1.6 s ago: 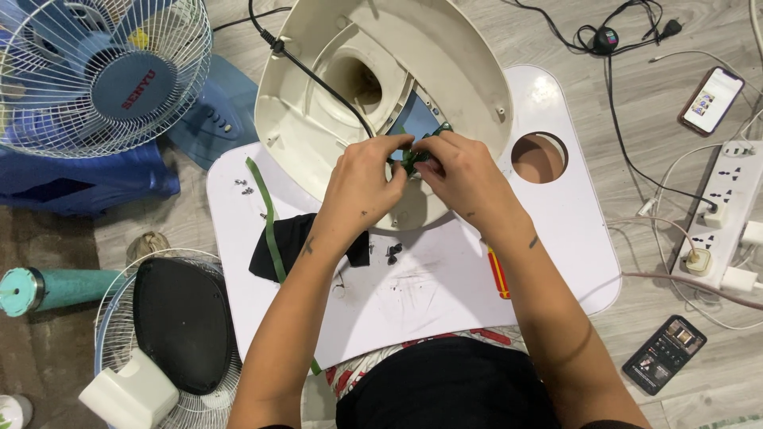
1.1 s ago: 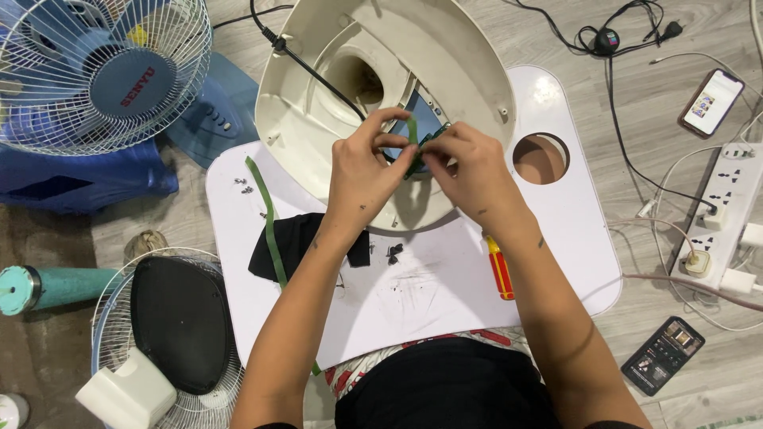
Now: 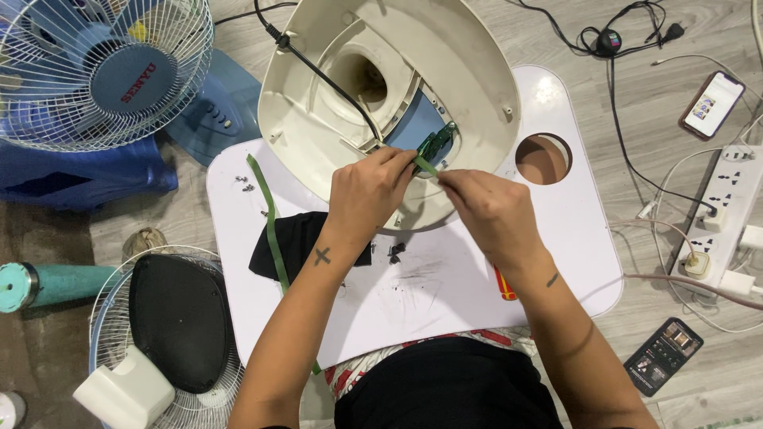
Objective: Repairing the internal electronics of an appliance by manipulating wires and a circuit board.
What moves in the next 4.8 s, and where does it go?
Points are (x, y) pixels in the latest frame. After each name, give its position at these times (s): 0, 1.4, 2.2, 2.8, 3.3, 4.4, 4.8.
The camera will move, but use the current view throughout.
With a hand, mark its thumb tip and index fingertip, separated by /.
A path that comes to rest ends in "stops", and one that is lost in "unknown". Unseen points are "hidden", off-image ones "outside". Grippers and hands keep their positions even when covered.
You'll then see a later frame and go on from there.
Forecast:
short green tape piece: (426, 166) (422, 176) (411, 153) (403, 137) (410, 132) (417, 152) (420, 159)
left hand: (411, 165)/(415, 155) (409, 164)/(404, 161) (390, 153)/(400, 149) (395, 162)/(404, 149) (404, 174)/(418, 142) (411, 167)/(418, 114) (413, 165)/(422, 124)
right hand: (448, 183)/(438, 173) (429, 211)/(420, 189) (431, 218)/(424, 209) (431, 199)/(423, 181) (426, 184)/(422, 158) (435, 170)/(422, 149) (436, 172)/(433, 165)

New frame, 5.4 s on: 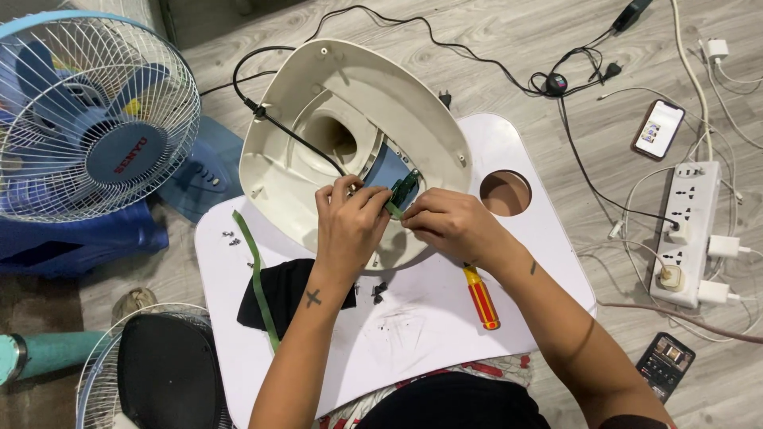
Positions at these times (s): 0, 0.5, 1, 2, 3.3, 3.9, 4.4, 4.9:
short green tape piece: (393, 210) (393, 210) (388, 203) (383, 198) (388, 205) (382, 185) hidden hidden
left hand: (379, 201)/(391, 193) (382, 210)/(387, 199) (389, 211)/(384, 200) (381, 200)/(386, 175) (374, 208)/(391, 187) (388, 191)/(390, 174) (393, 198)/(401, 181) (392, 206)/(399, 167)
right hand: (412, 223)/(412, 228) (404, 227)/(408, 231) (400, 223)/(402, 225) (401, 209)/(393, 199) (403, 210)/(393, 203) (402, 210)/(393, 203) (401, 211)/(399, 207) (404, 201)/(394, 181)

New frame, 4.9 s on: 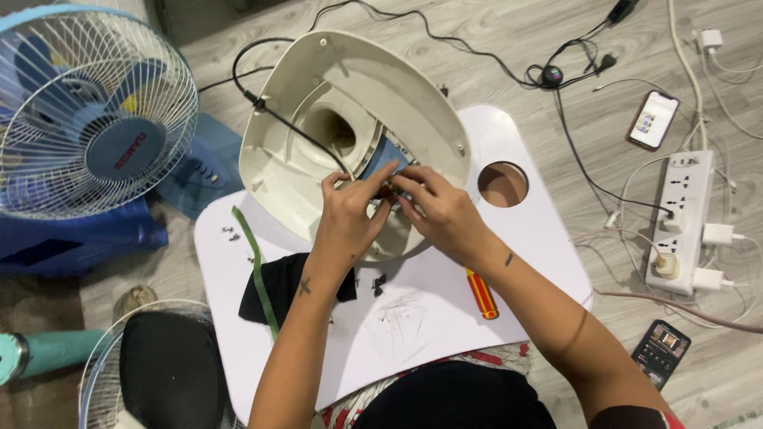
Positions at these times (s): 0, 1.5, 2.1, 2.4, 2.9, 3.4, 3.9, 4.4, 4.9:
green circuit board with wires: hidden (397, 178) (397, 178) (397, 178) (397, 178) (396, 179) (393, 181) (404, 176) (411, 168)
left hand: (388, 198)/(395, 159) (376, 200)/(375, 194) (377, 205)/(377, 194) (377, 203)/(378, 191) (376, 204)/(379, 183) (367, 189)/(372, 188) (371, 180)/(376, 166) (385, 185)/(398, 160) (394, 196)/(401, 166)
right hand: (400, 193)/(390, 173) (394, 209)/(397, 209) (386, 205)/(392, 202) (384, 207)/(386, 201) (386, 208)/(384, 197) (390, 211)/(385, 200) (390, 213)/(386, 205) (397, 196)/(391, 191) (402, 192)/(397, 181)

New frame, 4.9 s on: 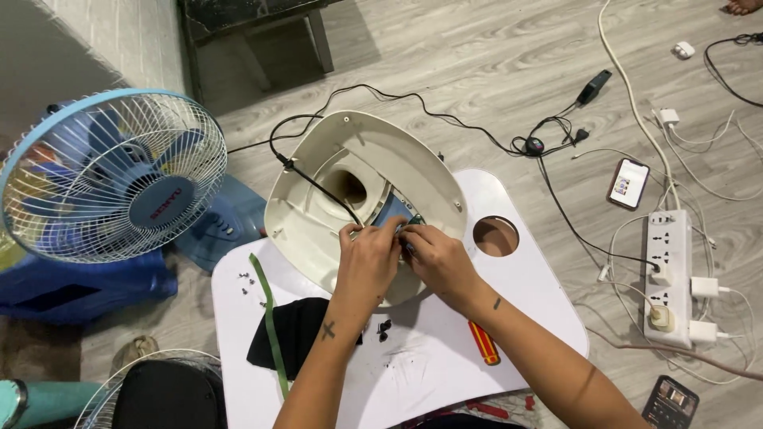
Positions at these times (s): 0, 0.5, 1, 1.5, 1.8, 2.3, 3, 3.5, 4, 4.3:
left hand: (398, 248)/(405, 221) (388, 250)/(392, 223) (381, 245)/(380, 238) (384, 241)/(380, 242) (385, 239)/(380, 241) (384, 242)/(376, 236) (384, 238)/(378, 234) (385, 241)/(381, 234) (383, 237)/(384, 233) (385, 241)/(382, 222)

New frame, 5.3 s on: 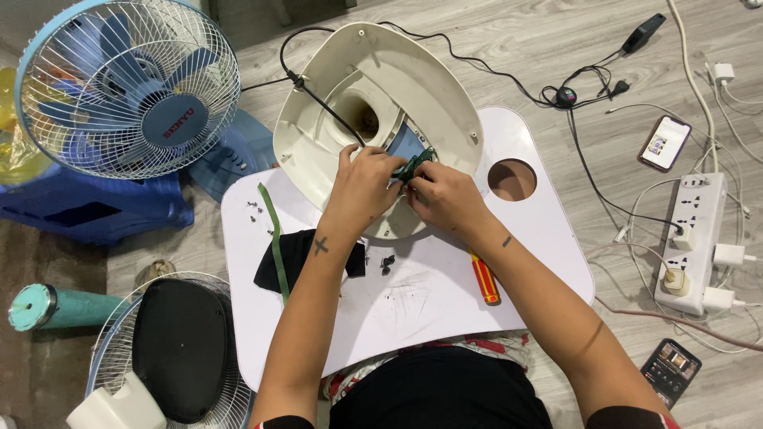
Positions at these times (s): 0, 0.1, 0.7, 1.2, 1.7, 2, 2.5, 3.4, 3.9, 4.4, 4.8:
green circuit board with wires: (416, 163) (416, 164) (418, 162) (417, 163) (416, 162) (418, 162) (418, 161) (419, 166) (417, 166) (409, 177) (412, 178)
left hand: (399, 185)/(402, 170) (397, 177)/(400, 166) (396, 177)/(396, 174) (399, 183)/(395, 167) (401, 180)/(397, 171) (402, 175)/(396, 176) (404, 179)/(398, 169) (404, 181)/(397, 169) (336, 138)/(341, 131) (266, 248)/(266, 251) (277, 266)/(267, 268)
right hand: (412, 189)/(416, 188) (412, 189)/(415, 187) (410, 188)/(413, 187) (410, 189)/(415, 188) (410, 191)/(414, 187) (412, 192)/(415, 188) (411, 192)/(417, 189) (413, 196)/(417, 192) (407, 190)/(416, 191) (407, 183)/(403, 174) (403, 179)/(402, 179)

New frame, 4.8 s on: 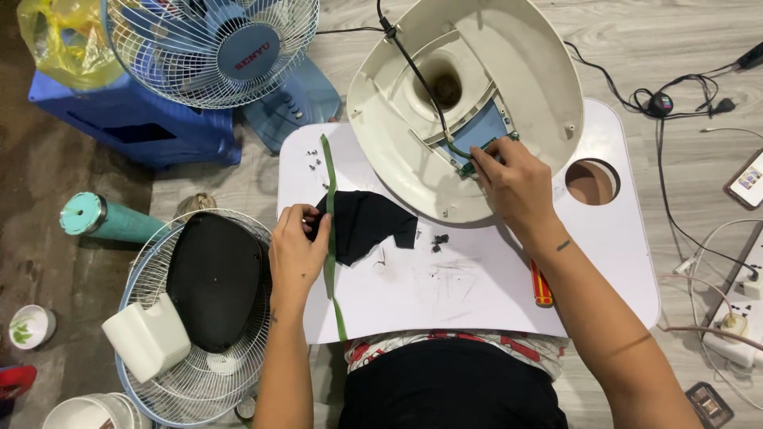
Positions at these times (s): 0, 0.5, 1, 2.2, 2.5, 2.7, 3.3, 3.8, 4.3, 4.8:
long green tape strip: (330, 238) (331, 240) (410, 235) (533, 215) (527, 214) (523, 234) (505, 223) (521, 244) (523, 226) (500, 251)
left hand: (327, 217)/(317, 217) (335, 221)/(332, 213) (426, 265)/(429, 257) (348, 276)/(359, 274) (335, 278)/(344, 268) (340, 276)/(344, 263) (321, 282)/(330, 268) (345, 310)/(351, 304) (335, 303)/(341, 299) (379, 278)/(382, 263)
right hand: (476, 152)/(474, 153) (472, 154)/(471, 148) (435, 235)/(431, 260) (731, 156)/(716, 151) (704, 165)/(703, 155) (682, 162)/(680, 152) (631, 156)/(623, 156) (645, 152)/(637, 142) (671, 146)/(660, 138) (613, 159)/(610, 147)

